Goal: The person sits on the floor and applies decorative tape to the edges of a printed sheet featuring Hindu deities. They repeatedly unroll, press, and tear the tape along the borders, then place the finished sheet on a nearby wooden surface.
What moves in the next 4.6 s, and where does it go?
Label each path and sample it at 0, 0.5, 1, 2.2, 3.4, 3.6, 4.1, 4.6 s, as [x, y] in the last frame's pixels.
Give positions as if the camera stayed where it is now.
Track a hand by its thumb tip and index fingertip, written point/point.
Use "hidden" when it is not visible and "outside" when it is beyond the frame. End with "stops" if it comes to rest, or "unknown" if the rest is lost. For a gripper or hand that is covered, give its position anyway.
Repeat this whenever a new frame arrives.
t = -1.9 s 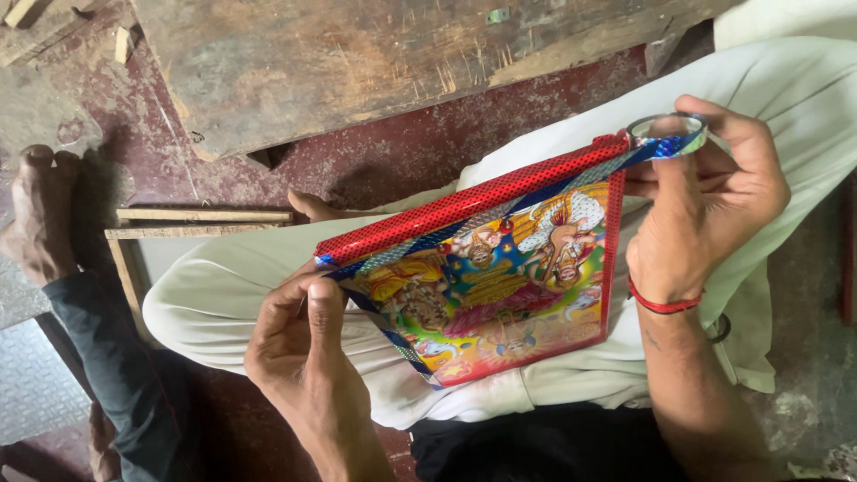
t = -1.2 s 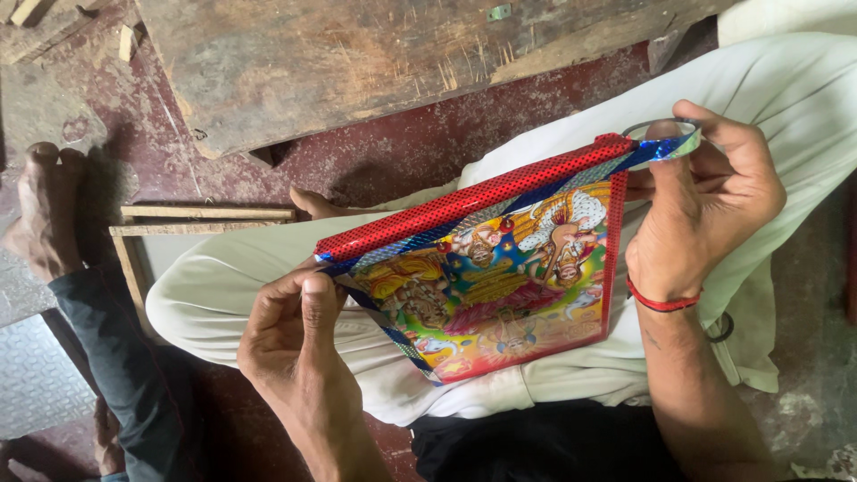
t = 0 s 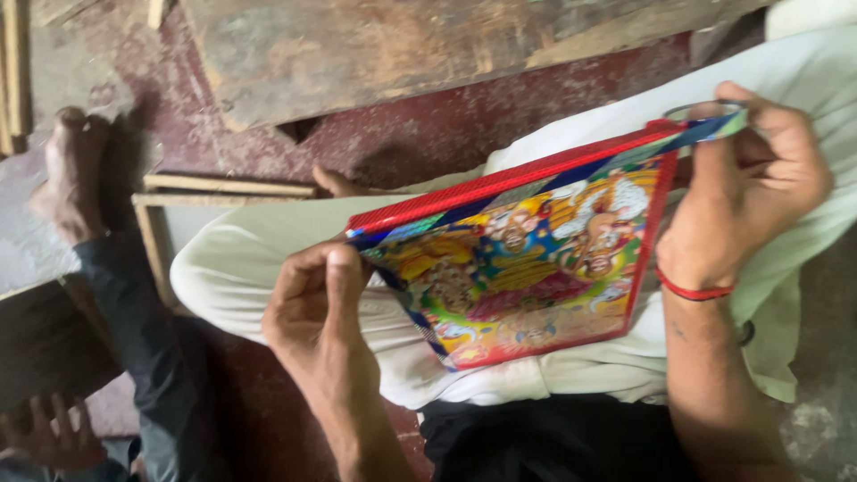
roll of shiny blue-green tape: [706, 120] hidden hidden hidden [688, 125] [675, 122] [636, 115] [630, 112]
left hand: [342, 252]/[347, 248] [346, 249]/[353, 243] [347, 247]/[352, 242] [354, 240]/[357, 240] [344, 238]/[349, 238] [346, 238]/[351, 237] [350, 227]/[357, 211] [361, 224]/[368, 209]
right hand: [713, 104]/[727, 92] [730, 133]/[698, 117] [731, 138]/[697, 116] [720, 129]/[704, 111] [696, 117]/[708, 102] [685, 115]/[694, 99] [640, 118]/[647, 98] [617, 120]/[626, 103]

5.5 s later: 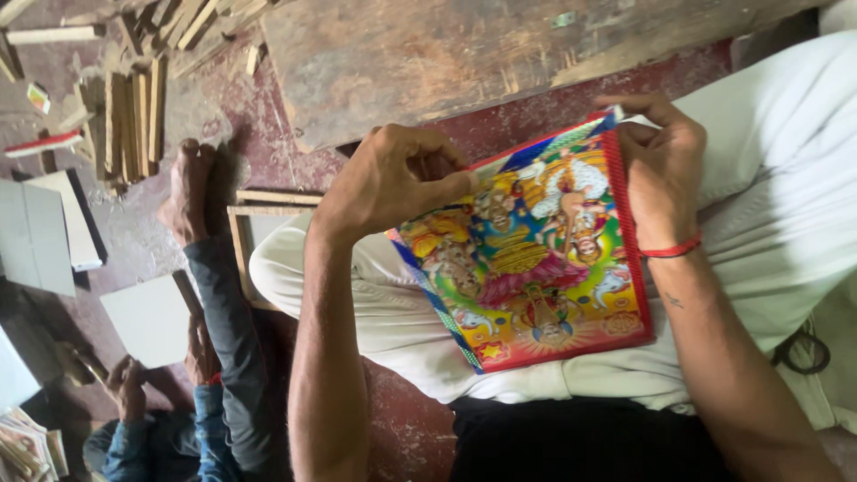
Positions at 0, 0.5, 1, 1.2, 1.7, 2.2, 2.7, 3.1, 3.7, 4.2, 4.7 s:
framed Hindu deity print with red border: [525, 254] [550, 257] [577, 253] [589, 251] [596, 248] [565, 245] [558, 249] [563, 250] [574, 245] [569, 249] [561, 247]
roll of shiny blue-green tape: [605, 116] [614, 118] [650, 102] [664, 99] [681, 92] [634, 93] [608, 83] [609, 72] [643, 60] [640, 59] [628, 45]
small razor blade: [564, 20] [564, 20] [564, 20] [564, 20] [564, 20] [564, 20] [548, 27] [549, 37] [525, 144] [517, 141] [510, 126]
left hand: [470, 182]/[461, 171] [601, 135]/[579, 137] [644, 120]/[649, 58] [650, 115]/[667, 61] [644, 116]/[683, 84] [609, 106]/[622, 90] [582, 113]/[590, 92] [598, 106]/[587, 93] [641, 99]/[626, 76] [625, 96]/[614, 88] [630, 72]/[611, 70]
right hand: [603, 127]/[602, 104] [617, 117]/[619, 94] [655, 103]/[671, 76] [668, 101]/[687, 71] [684, 98]/[709, 61] [651, 101]/[657, 58] [585, 2]/outside [598, 8]/[608, 2] [637, 137]/[649, 112] [625, 140]/[637, 115] [615, 140]/[624, 112]

